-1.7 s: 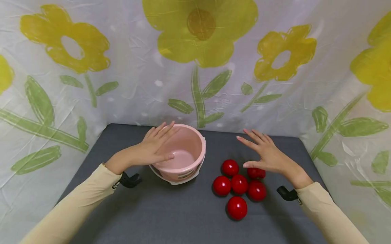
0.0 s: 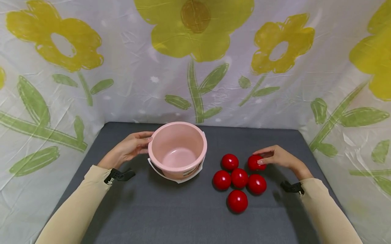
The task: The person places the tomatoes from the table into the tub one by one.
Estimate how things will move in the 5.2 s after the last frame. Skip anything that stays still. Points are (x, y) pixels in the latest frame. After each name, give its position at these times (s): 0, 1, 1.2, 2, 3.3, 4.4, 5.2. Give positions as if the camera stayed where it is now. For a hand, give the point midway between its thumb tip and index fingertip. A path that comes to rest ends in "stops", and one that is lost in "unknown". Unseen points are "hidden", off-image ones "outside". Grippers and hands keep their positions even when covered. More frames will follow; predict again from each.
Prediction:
pink plastic tub: (177, 152) (182, 155) (183, 156) (187, 157) stops
red tomato: (257, 163) (225, 130) (219, 130) (192, 134) (179, 150) (191, 171) (191, 171)
left hand: (152, 136) (155, 142) (156, 143) (161, 146) stops
right hand: (252, 158) (223, 125) (215, 123) (187, 128) (170, 143) (174, 138) (216, 128)

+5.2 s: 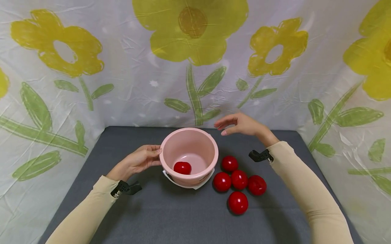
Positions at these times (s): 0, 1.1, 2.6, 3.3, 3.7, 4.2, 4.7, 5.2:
red tomato: (229, 164) (229, 164) (227, 138) (200, 132) (185, 137) (178, 146) (177, 151) (200, 165)
right hand: (215, 130) (222, 158) (221, 134) (193, 128) (178, 133) (170, 141) (169, 147) (171, 144)

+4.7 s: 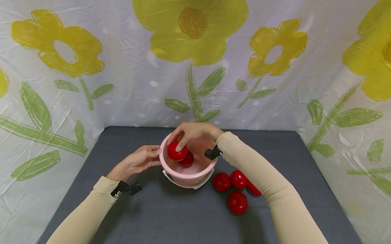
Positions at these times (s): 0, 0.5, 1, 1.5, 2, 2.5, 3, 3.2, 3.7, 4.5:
red tomato: (177, 151) (199, 166) stops
red tomato: (239, 180) (239, 180) (239, 180) (239, 180) (239, 180) (239, 180) (239, 180) (239, 180) (240, 173) (239, 144)
right hand: (169, 147) (171, 144) (177, 135) (200, 124) (225, 138) (231, 165) (230, 175) (230, 177) (232, 168) (230, 141)

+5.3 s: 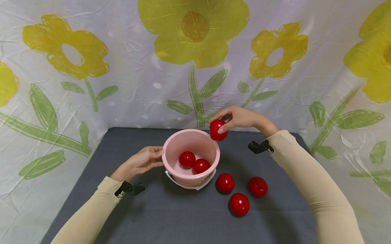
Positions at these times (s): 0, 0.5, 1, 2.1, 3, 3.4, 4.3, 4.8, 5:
red tomato: (219, 130) (196, 133) (184, 139) (182, 153) (191, 172) stops
right hand: (210, 127) (187, 130) (175, 135) (172, 152) (176, 147) (189, 134) (221, 138) (225, 153) (226, 160)

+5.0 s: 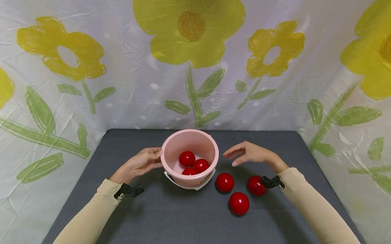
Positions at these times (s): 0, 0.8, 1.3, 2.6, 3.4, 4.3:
red tomato: (224, 182) (224, 182) (224, 183) (233, 158) (222, 136) (187, 139)
right hand: (225, 160) (222, 179) (221, 179) (231, 155) (219, 132) (184, 134)

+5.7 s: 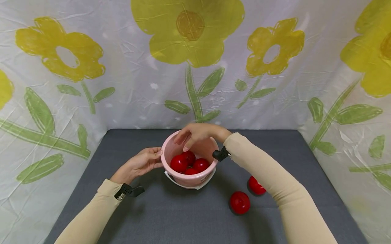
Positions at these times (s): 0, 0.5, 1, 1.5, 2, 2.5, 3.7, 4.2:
red tomato: (257, 186) (257, 186) (257, 186) (257, 186) (257, 186) (258, 184) (247, 141) (226, 132)
right hand: (176, 146) (193, 136) (228, 144) (246, 165) (250, 178) (251, 180) (239, 138) (218, 128)

